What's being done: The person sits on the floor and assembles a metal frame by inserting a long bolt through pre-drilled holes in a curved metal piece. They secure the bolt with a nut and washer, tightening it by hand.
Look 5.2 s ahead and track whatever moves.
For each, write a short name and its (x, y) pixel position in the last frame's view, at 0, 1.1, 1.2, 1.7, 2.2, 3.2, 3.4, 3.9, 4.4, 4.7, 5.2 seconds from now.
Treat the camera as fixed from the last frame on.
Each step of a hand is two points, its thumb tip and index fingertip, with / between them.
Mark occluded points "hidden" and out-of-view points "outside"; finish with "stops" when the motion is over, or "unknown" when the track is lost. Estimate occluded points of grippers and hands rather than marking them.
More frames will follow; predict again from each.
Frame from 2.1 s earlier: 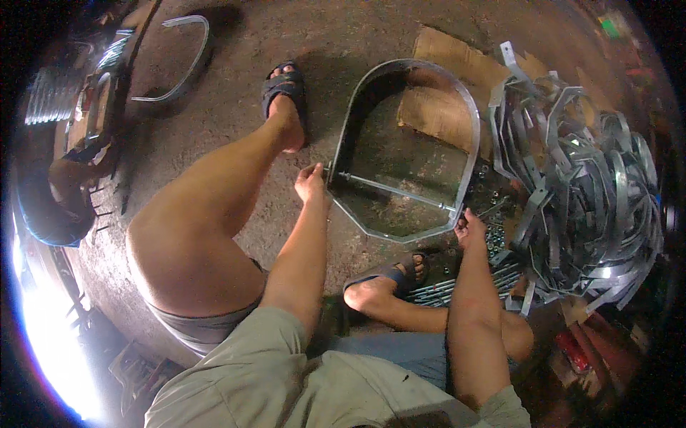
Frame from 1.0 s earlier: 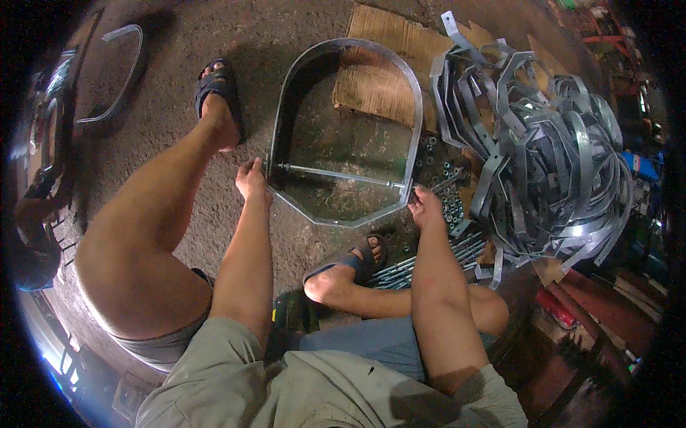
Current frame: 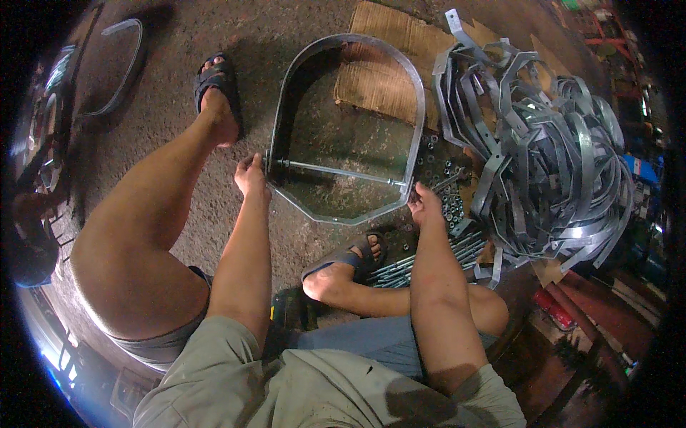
right hand: (418, 182)/(418, 183) (428, 179)/(418, 191) (431, 180)/(421, 193) (427, 177)/(420, 192) (428, 182)/(420, 194) (394, 177)/(424, 177) (389, 187)/(419, 174) (391, 183)/(426, 175) (394, 180)/(423, 175) (390, 183)/(419, 175) (346, 142)/(364, 130)

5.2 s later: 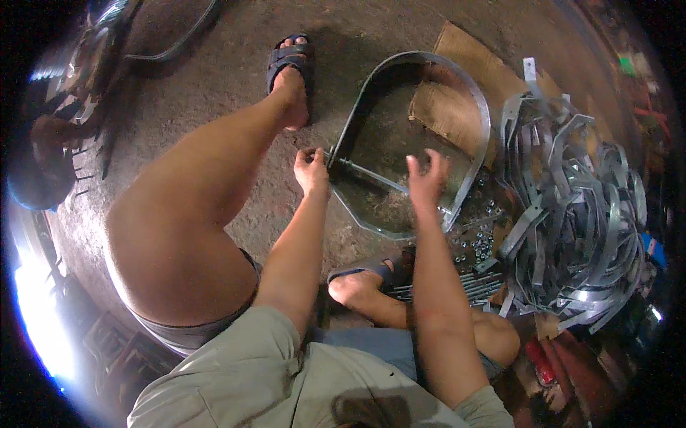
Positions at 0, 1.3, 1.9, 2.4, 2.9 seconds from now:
right hand: (410, 159)/(429, 151) (352, 163)/(368, 147) stops

